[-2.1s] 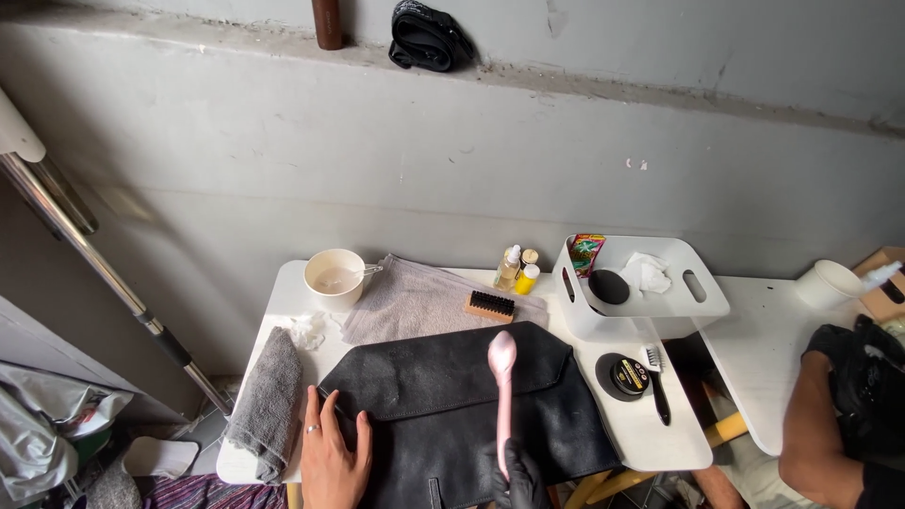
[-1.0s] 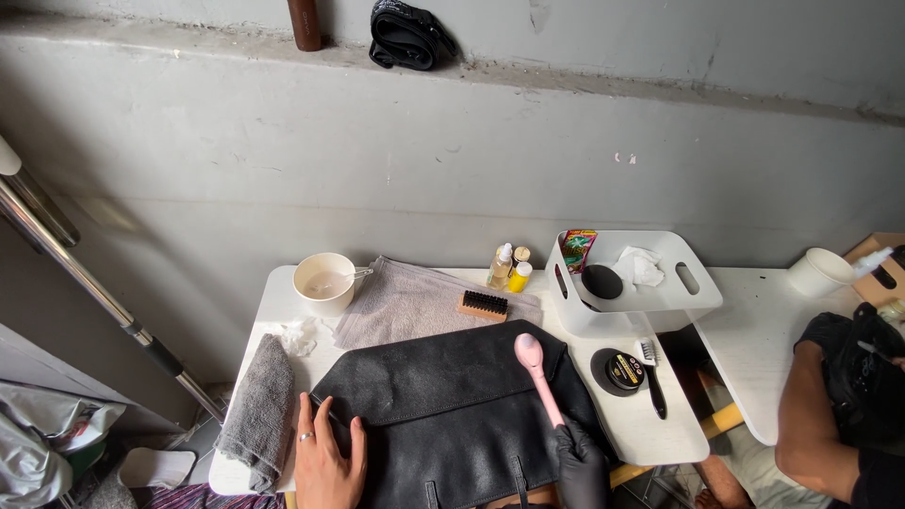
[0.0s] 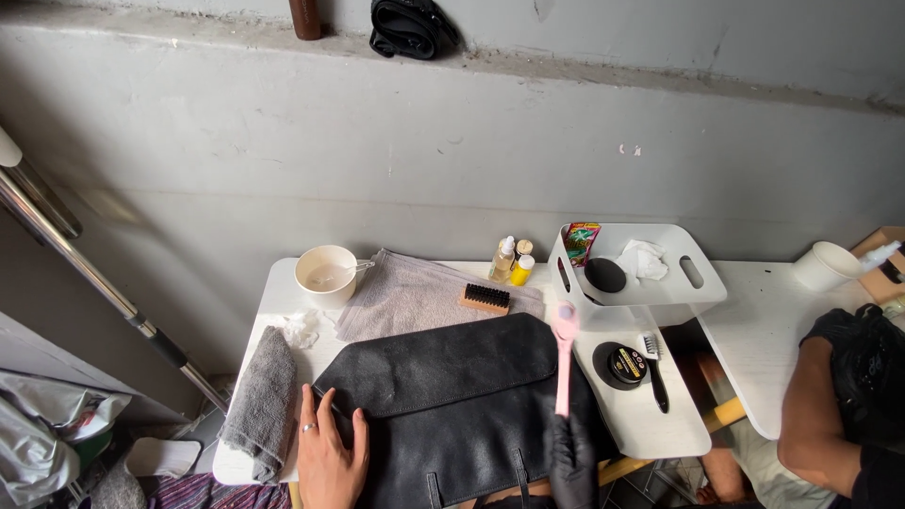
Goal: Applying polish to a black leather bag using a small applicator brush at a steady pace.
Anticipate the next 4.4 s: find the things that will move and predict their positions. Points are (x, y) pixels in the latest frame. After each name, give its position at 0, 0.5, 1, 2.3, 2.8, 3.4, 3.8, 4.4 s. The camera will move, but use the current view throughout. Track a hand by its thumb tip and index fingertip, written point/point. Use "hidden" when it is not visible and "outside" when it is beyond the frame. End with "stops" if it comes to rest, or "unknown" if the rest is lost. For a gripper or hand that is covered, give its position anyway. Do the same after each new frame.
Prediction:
pink long-handled applicator brush: (563, 362) (446, 409) (500, 385) (520, 391) (459, 407) (420, 423) (424, 415) (391, 412)
left hand: (360, 416)/(330, 391) (359, 416)/(331, 391) (361, 416)/(331, 391) (361, 416)/(332, 391) (361, 416)/(333, 390) (360, 417)/(324, 390) (357, 416)/(322, 390) (342, 420)/(316, 390)
right hand: (555, 424)/(556, 403) (489, 449)/(481, 435) (523, 435)/(521, 412) (548, 440)/(551, 418) (490, 459)/(486, 437) (466, 456)/(460, 448) (460, 453)/(443, 461) (429, 450)/(418, 467)

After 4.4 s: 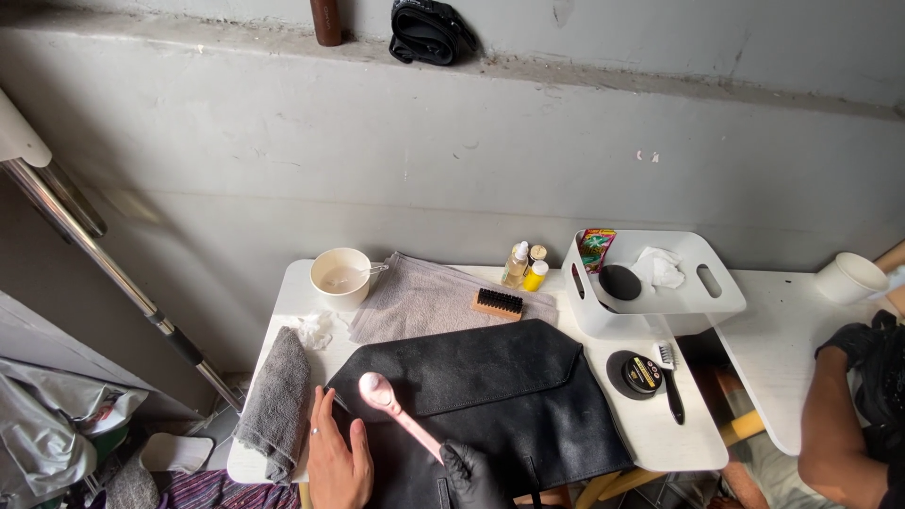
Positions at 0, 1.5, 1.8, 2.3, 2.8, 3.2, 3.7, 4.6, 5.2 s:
pink long-handled applicator brush: (402, 416) (379, 418) (378, 421) (392, 407) (399, 414) (410, 415) (422, 418) (433, 430) (464, 406)
right hand: (439, 456)/(427, 472) (423, 443)/(416, 462) (419, 447)/(411, 467) (426, 443)/(421, 465) (439, 445)/(431, 462) (449, 445)/(441, 470) (463, 442)/(458, 462) (480, 448)/(474, 467) (496, 444)/(490, 460)

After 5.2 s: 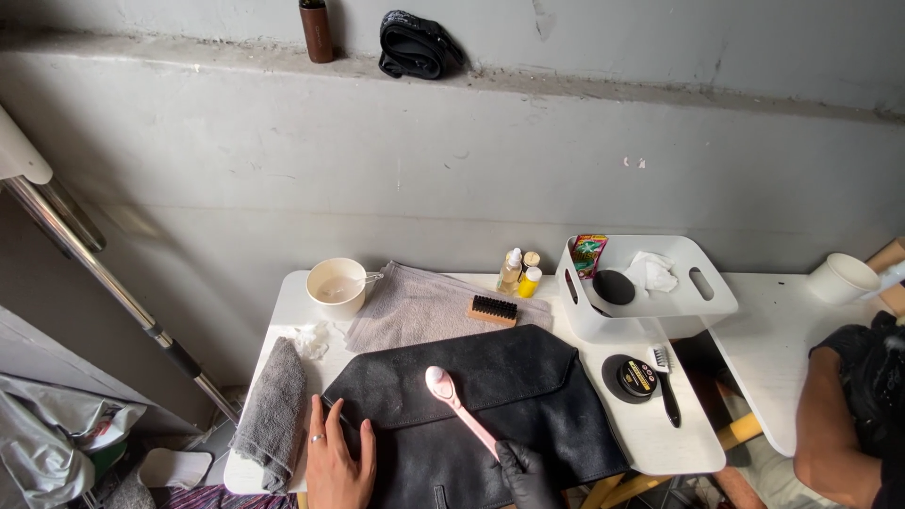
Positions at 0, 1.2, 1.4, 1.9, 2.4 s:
pink long-handled applicator brush: (462, 411) (473, 428) (480, 427) (502, 415) (517, 405)
right hand: (495, 449)/(489, 465) (521, 451)/(515, 470) (527, 450)/(521, 465) (546, 443)/(540, 463) (563, 441)/(552, 451)

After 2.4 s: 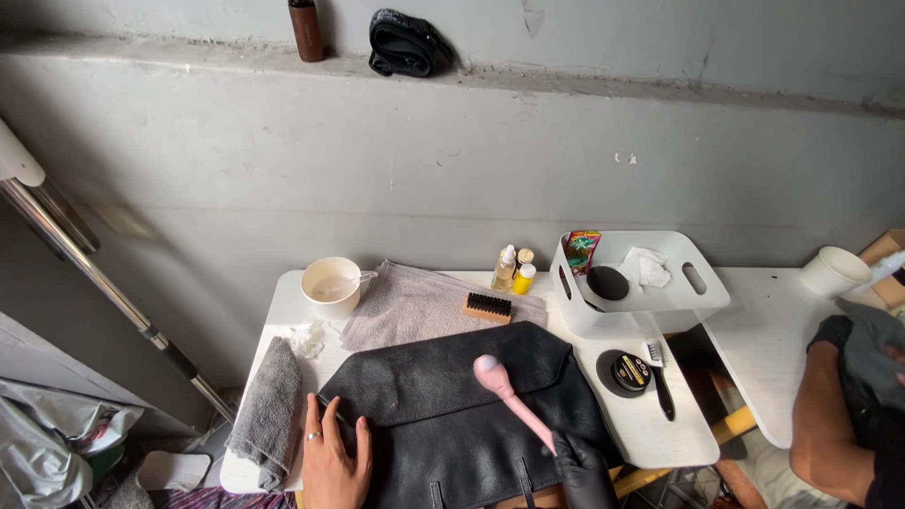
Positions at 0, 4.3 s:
pink long-handled applicator brush: (513, 402) (486, 413)
right hand: (559, 437)/(548, 447) (465, 480)/(448, 468)

